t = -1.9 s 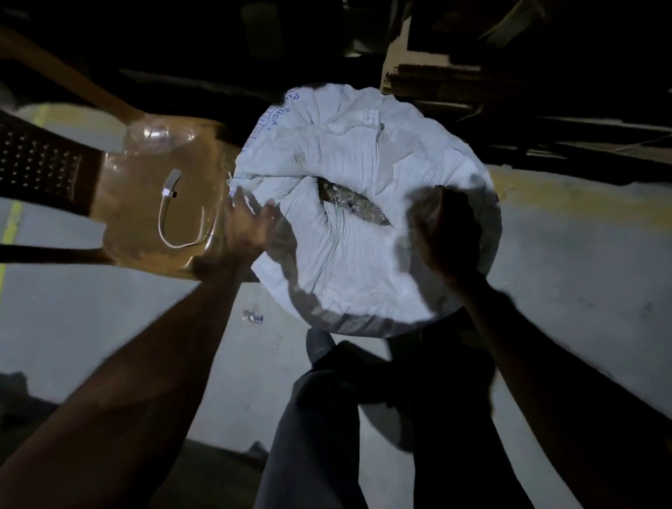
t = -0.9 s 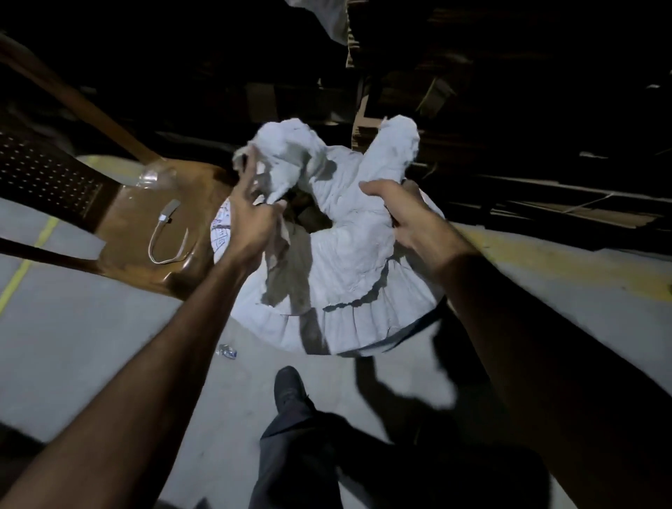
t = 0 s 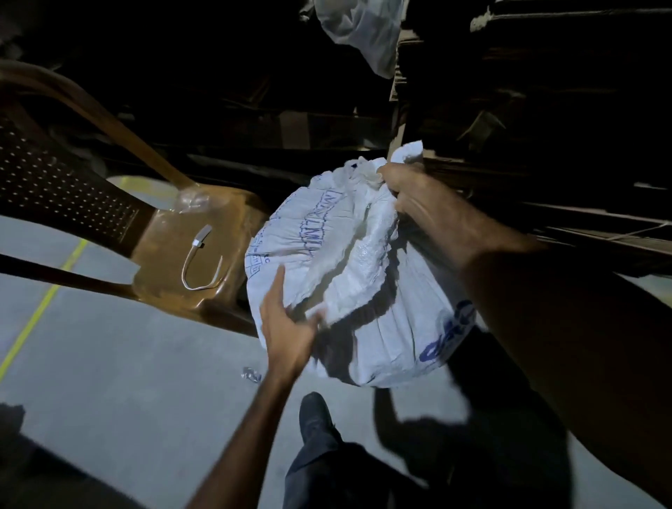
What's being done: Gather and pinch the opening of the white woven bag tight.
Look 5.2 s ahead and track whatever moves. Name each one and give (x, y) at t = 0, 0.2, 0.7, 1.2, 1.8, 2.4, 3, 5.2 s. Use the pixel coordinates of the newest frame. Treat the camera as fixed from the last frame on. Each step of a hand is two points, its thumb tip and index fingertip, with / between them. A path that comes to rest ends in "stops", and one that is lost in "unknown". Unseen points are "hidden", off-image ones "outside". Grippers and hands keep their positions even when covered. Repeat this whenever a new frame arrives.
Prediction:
white woven bag: (357, 273) (357, 267) (363, 254) (358, 255) (357, 254) (357, 247) (354, 253) (355, 268)
left hand: (331, 312)/(288, 268) (369, 333)/(311, 283) (388, 209)/(360, 194) (350, 201)/(347, 193) (337, 189)/(336, 166) (360, 233)/(356, 220) (361, 213)/(358, 213) (335, 207)/(327, 208)

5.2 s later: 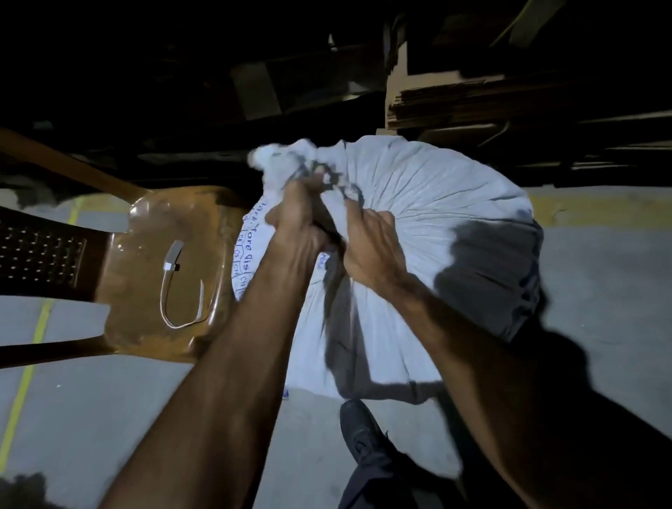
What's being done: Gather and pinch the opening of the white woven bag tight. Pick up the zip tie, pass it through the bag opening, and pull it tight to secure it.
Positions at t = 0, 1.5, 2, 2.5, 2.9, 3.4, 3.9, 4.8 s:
white woven bag: (386, 268) (384, 266) (369, 263) (377, 263) (376, 269) (381, 270) stops
white zip tie with tag: (171, 288) (138, 292) (156, 273) (184, 253) (279, 292) (350, 277) (354, 217) (364, 209)
left hand: (338, 185)/(325, 188) (168, 293)/(157, 299) (165, 273)/(156, 257) (187, 250)/(190, 248) (301, 235)/(283, 249) (312, 218)/(308, 214) (353, 217)/(358, 222) (347, 208)/(333, 215)
right hand: (353, 246)/(350, 208) (340, 212)/(355, 214) (341, 216)/(359, 217) (342, 217)/(361, 218) (325, 211)/(357, 217) (322, 222)/(333, 223) (330, 233)/(339, 220) (357, 205)/(368, 200)

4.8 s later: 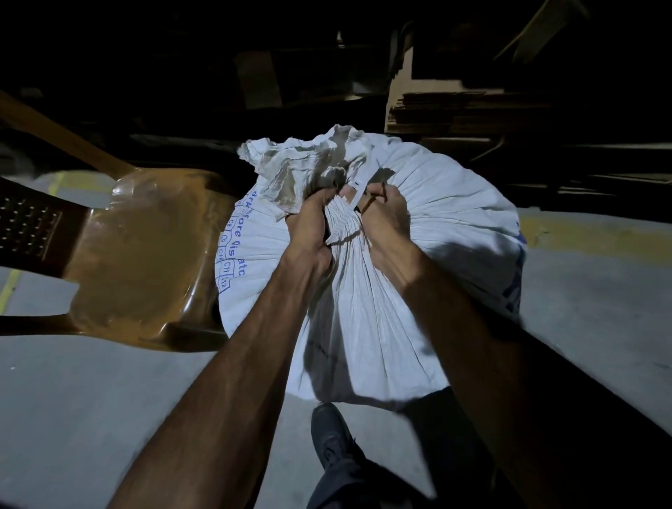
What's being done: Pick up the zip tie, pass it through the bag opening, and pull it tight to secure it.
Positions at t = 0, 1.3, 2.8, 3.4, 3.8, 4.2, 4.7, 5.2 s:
white zip tie with tag: (357, 193) (353, 205) (353, 208) (352, 210) (350, 209) (352, 220) (348, 210) (352, 208)
left hand: (340, 201)/(324, 206) (352, 200)/(354, 202) (362, 204)/(337, 214) (351, 198)/(328, 216) (351, 197)/(346, 212) (344, 205)/(350, 207) (345, 205)/(360, 207) (345, 206)/(357, 203)
right hand: (350, 198)/(361, 195) (368, 177)/(353, 192) (369, 216)/(352, 231) (361, 221)/(343, 230) (350, 223)/(334, 230) (355, 195)/(340, 215) (360, 202)/(358, 206) (369, 183)/(358, 186)

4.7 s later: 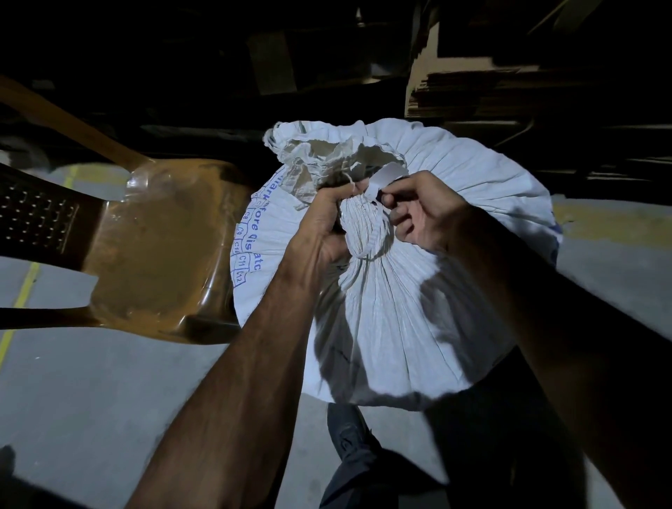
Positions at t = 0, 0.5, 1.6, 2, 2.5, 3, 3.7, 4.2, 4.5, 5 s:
white zip tie with tag: (372, 199) (374, 198) (373, 204) (380, 207) (389, 202) (387, 204) (364, 231) (368, 252) (365, 251) (372, 258)
left hand: (368, 195)/(383, 197) (368, 196)/(380, 193) (373, 191)/(384, 196) (362, 176)/(350, 198) (386, 214)/(381, 195) (381, 206)/(375, 198) (341, 231)/(356, 233) (358, 240)/(362, 246) (358, 216)/(360, 232) (382, 236)/(364, 251)
right hand: (384, 191)/(383, 195) (392, 170)/(381, 174) (397, 166)/(401, 180) (399, 181)/(402, 194) (409, 181)/(408, 191) (414, 180)/(411, 184) (390, 193)/(377, 215) (388, 212)/(372, 243) (382, 236)/(369, 253) (384, 250)/(373, 256)

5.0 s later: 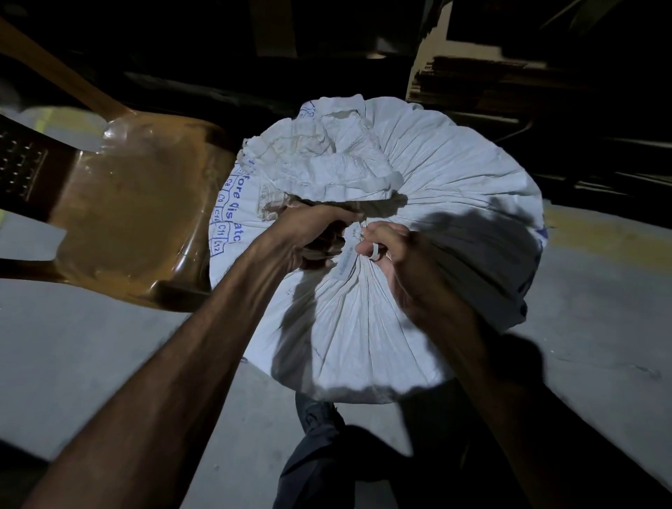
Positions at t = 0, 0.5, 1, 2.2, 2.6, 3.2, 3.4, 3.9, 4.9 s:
white zip tie with tag: (354, 241) (355, 249) (355, 248) (357, 230) (358, 230) (355, 226) (355, 228) (357, 230) (358, 224)
left hand: (367, 221)/(346, 234) (346, 222)/(346, 238) (344, 233)/(344, 237) (344, 234)/(335, 238) (335, 234)/(340, 237) (330, 233)/(343, 235) (332, 235)/(340, 238) (337, 237)/(345, 236) (339, 215)/(334, 199)
right hand: (366, 234)/(355, 240) (359, 237)/(347, 244) (360, 227)/(361, 230) (341, 236)/(356, 236) (349, 238)/(357, 235) (349, 224)/(354, 223) (348, 231)/(352, 232) (356, 236)/(353, 242) (355, 231)/(365, 244)

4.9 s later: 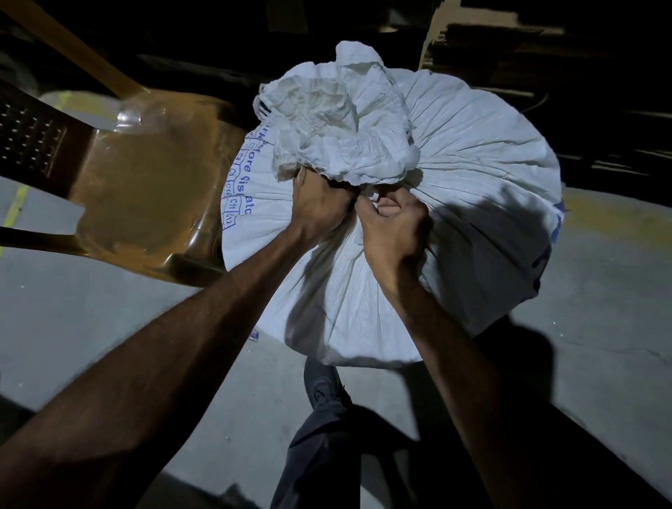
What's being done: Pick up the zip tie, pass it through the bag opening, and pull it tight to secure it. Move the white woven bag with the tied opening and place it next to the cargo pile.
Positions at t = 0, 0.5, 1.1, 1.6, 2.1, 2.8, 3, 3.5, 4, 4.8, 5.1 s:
white woven bag: (391, 214) (390, 211) (391, 212) (392, 208) (391, 210) (389, 218) (387, 213) (374, 243) (560, 403) hidden hidden
white zip tie with tag: (368, 194) (363, 214) (361, 208) (364, 205) (362, 198) (352, 152) (355, 157) (348, 164) outside hidden hidden
left hand: (348, 186)/(344, 171) (350, 181)/(347, 175) (349, 183)/(346, 188) (345, 195)/(345, 184) (335, 197)/(344, 184) (312, 189)/(312, 210) (302, 186)/(303, 212) (300, 199)/(297, 222) (356, 22)/(358, 95) unknown
right hand: (364, 200)/(374, 213) (357, 193)/(362, 201) (370, 194)/(363, 192) (381, 195)/(370, 192) (388, 182)/(378, 181) (418, 145)/(425, 146) (439, 141)/(446, 141) (423, 175)/(433, 185) outside unknown

